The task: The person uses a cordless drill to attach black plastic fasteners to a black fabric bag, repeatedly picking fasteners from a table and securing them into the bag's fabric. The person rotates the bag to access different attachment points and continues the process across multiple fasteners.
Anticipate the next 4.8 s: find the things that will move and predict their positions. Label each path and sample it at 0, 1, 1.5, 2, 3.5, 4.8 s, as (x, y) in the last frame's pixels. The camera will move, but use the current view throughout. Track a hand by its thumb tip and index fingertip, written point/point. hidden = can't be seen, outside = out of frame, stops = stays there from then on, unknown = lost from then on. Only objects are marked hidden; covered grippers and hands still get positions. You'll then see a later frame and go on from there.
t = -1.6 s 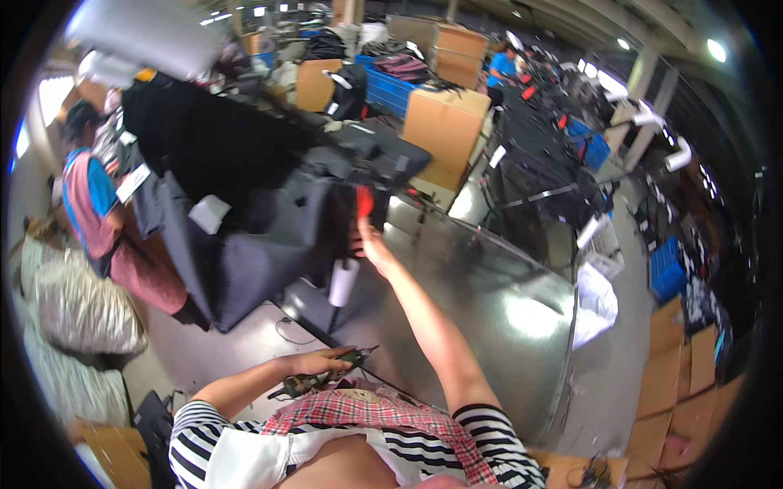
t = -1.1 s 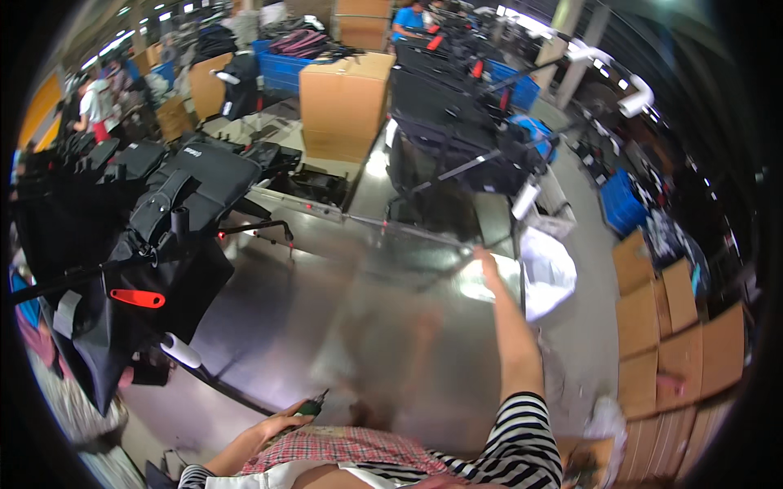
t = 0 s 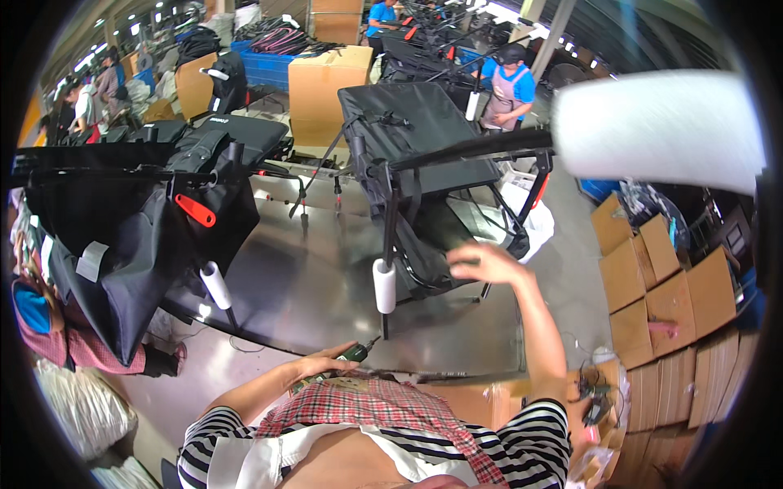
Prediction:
green electric drill: (336, 364) (371, 398) (373, 403) (359, 388) (335, 251) (315, 256)
black fabric cart with metal frame: (422, 183) (455, 250) (455, 250) (455, 250) (453, 207) (464, 208)
small black plastic fastener: hidden hidden (539, 370) (443, 290) (381, 169) (337, 164)
left hand: (356, 366)/(355, 344) (372, 413)/(373, 389) (380, 422)/(385, 382) (376, 434)/(386, 331) (316, 277)/(359, 213) (319, 284)/(325, 211)
right hand: (449, 266)/(449, 251) (525, 401)/(531, 397) (536, 373)/(539, 373) (440, 301)/(444, 285) (359, 356)/(348, 325) (431, 140)/(440, 142)

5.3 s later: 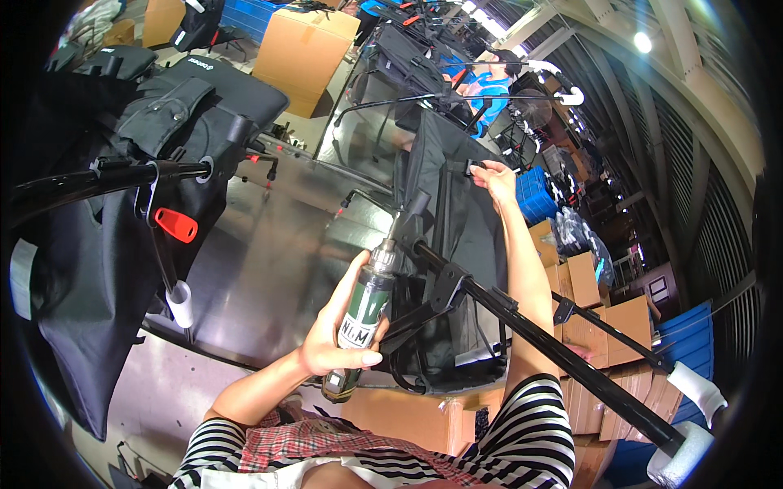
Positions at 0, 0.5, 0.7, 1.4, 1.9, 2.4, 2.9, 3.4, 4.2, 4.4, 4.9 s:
green electric drill: (363, 318) (359, 315) (352, 319) (358, 459) outside (363, 465) (397, 462) (422, 484) outside outside (449, 488)
black fabric cart with metal frame: (455, 232) (455, 232) (452, 237) (486, 328) (463, 368) (483, 380) (503, 409) (499, 403) (506, 398) (511, 400) (462, 367)
small black plastic fastener: (400, 209) (392, 206) (385, 206) (405, 294) (490, 389) (450, 332) (510, 337) (553, 376) (621, 397) (627, 395) hidden
left hand: (380, 359)/(361, 254) (374, 355)/(354, 250) (370, 358)/(350, 255) outside/(336, 351) outside/(351, 394) outside/(348, 372) outside/(389, 366) outside/(431, 395) outside/(517, 424) outside/(530, 423) outside/(459, 420)
right hand: (470, 169)/(480, 163) (455, 157)/(465, 143) (410, 164)/(416, 158) (522, 462)/(535, 406) (543, 354)/(536, 331) (587, 366)/(588, 343) (647, 341)/(648, 329) (605, 362)/(641, 327) (609, 368)/(636, 355) (611, 368)/(641, 355) (587, 360)/(589, 344)

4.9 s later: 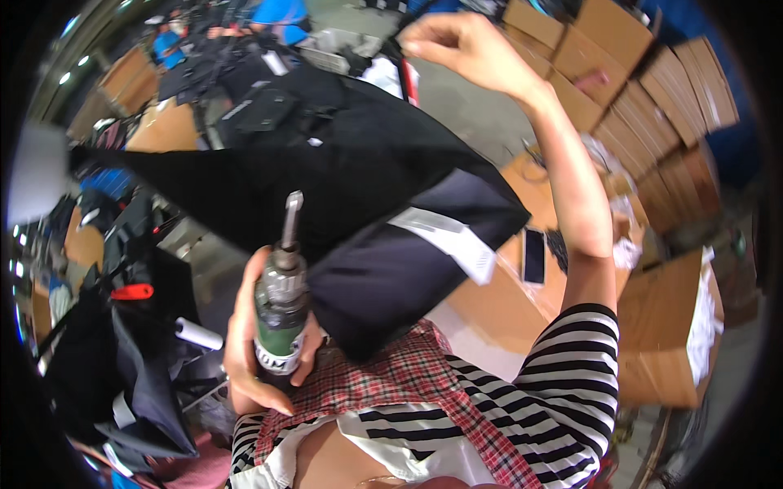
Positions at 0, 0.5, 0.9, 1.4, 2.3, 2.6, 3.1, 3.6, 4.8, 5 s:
green electric drill: (280, 320) (267, 301) (276, 297) (317, 297) (193, 318) (148, 313) (159, 299) (167, 288) (142, 236) (137, 240)
black fabric cart with metal frame: (355, 189) (355, 189) (355, 189) (355, 189) (355, 189) (355, 189) (350, 178) (321, 168) (313, 178) (314, 177)
small black plastic fastener: hidden hidden hidden (427, 99) (130, 151) (74, 182) (98, 179) (88, 183) hidden hidden
left hand: (292, 413)/(260, 243) (259, 376)/(298, 310) (277, 371)/(293, 278) (338, 388)/(307, 225) (212, 401)/(180, 225) (158, 374)/(124, 230) (168, 342)/(137, 231) (181, 320)/(129, 238) (146, 236)/(95, 199) (141, 248)/(96, 204)
right hand: (419, 61)/(415, 48) (514, 218)/(513, 211) (504, 220)/(504, 214) (427, 113)/(426, 93) (245, 239)/(211, 194) (232, 294)/(206, 281) (219, 148)/(219, 137) (160, 165)/(136, 145) (168, 158)/(152, 136) (170, 155)/(153, 136)

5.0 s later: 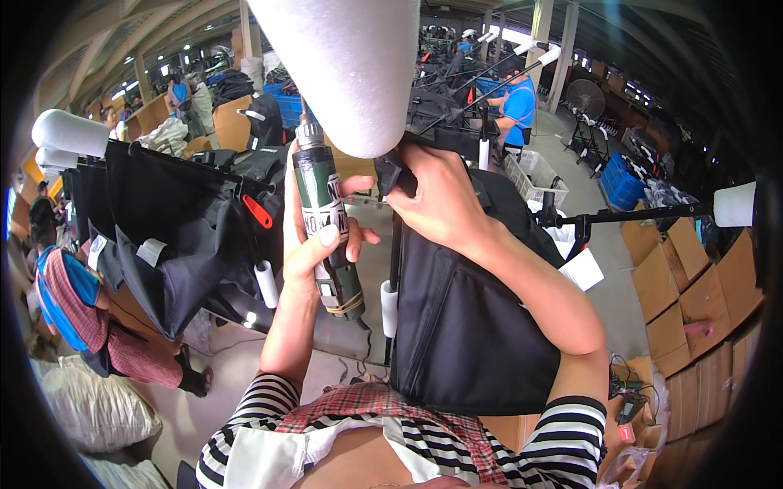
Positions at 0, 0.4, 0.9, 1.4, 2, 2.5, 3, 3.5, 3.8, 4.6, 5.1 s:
green electric drill: (324, 214) (332, 214) (343, 210) (344, 296) (379, 299) (350, 319) (347, 391) (475, 346) (475, 346) (499, 329) (494, 313)
black fabric cart with metal frame: (471, 287) (473, 286) (452, 282) (451, 278) (461, 278) (478, 290) (478, 290) (455, 259) (444, 256) (496, 254) (473, 227)
small black plastic fastener: hidden (314, 73) (323, 76) (373, 170) (403, 179) hidden hidden hidden hidden hidden hidden
left hand: (334, 229)/(305, 150) (346, 231)/(313, 147) (370, 226)/(315, 140) (366, 344)/(339, 228) (401, 336)/(379, 237) (344, 363)/(359, 268) (400, 396)/(414, 386) (497, 340)/(507, 299) (499, 340)/(504, 299) (510, 328)/(532, 284) (509, 313)/(528, 270)
right hand: (393, 183)/(390, 156) (407, 182)/(420, 184) (419, 181)/(449, 130) (410, 180)/(411, 156) (414, 180)/(409, 152) (455, 206)/(457, 158) (611, 298)/(574, 310) (471, 353)/(478, 338) (435, 359)/(431, 352) (629, 377)/(628, 369) (678, 406)/(677, 400)

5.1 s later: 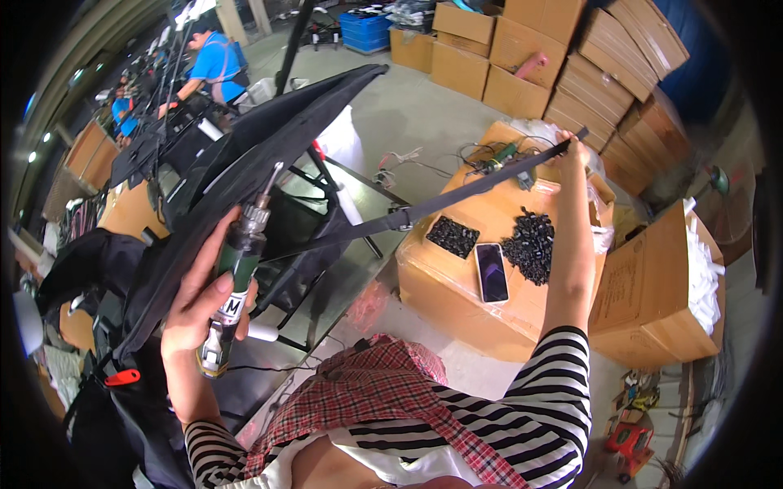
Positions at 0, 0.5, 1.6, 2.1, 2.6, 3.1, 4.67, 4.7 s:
green electric drill: (232, 287) (235, 291) (261, 317) (289, 424) (308, 444) (315, 443) (283, 324) (286, 326)
black fabric cart with metal frame: (232, 202) (225, 218) (244, 232) (274, 249) (179, 338) (163, 377) (148, 367) (148, 367)
black fabric cart with metal frame: hidden hidden hidden (139, 167) (139, 167) (139, 167) (189, 150) (193, 146)
left hand: (231, 281)/(233, 217) (235, 277)/(237, 213) (262, 307)/(266, 266) (306, 383)/(311, 360) (290, 413)/(291, 402) (293, 411)/(293, 402) (288, 313)/(287, 322) (288, 314)/(286, 322)
right hand: (570, 133)/(563, 129) (412, 128)/(410, 129) (376, 154)/(370, 155) (351, 132)/(348, 147) (215, 202)/(212, 223) (185, 259)/(183, 271) (213, 122)/(219, 125) (214, 126)/(220, 130)

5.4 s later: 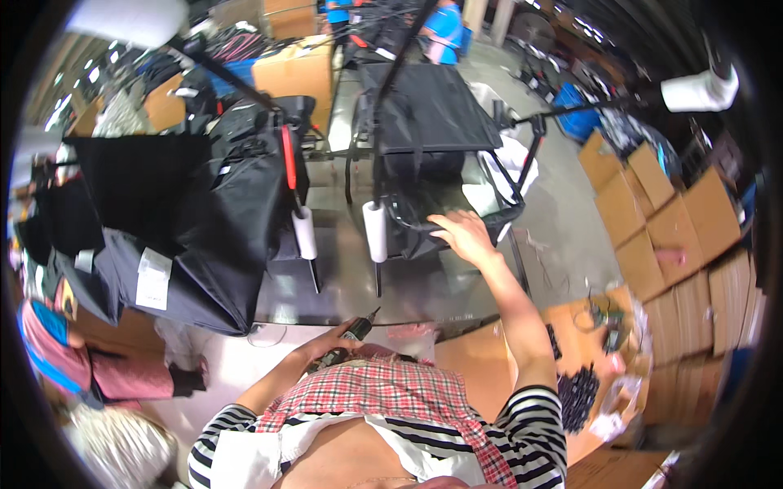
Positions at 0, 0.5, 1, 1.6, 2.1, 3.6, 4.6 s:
green electric drill: (345, 341) (376, 345) (399, 361) (413, 339) (356, 326) (342, 226) (313, 242)
black fabric cart with metal frame: (428, 153) (430, 186) (430, 186) (430, 186) (430, 186) (433, 149) (455, 156)
small black plastic fastener: hidden hidden hidden (514, 280) (425, 241) (355, 125) (300, 110)
left hand: (358, 345)/(357, 323) (379, 361)/(384, 332) (411, 372)/(405, 346) (417, 374)/(430, 306) (360, 377)/(376, 281) (345, 257)/(348, 179) (330, 276)/(304, 177)
right hand: (433, 237)/(432, 220) (506, 313)/(512, 300) (532, 345)/(535, 341) (522, 276)/(515, 277) (432, 234)/(418, 238) (398, 289)/(387, 266) (486, 88)/outside

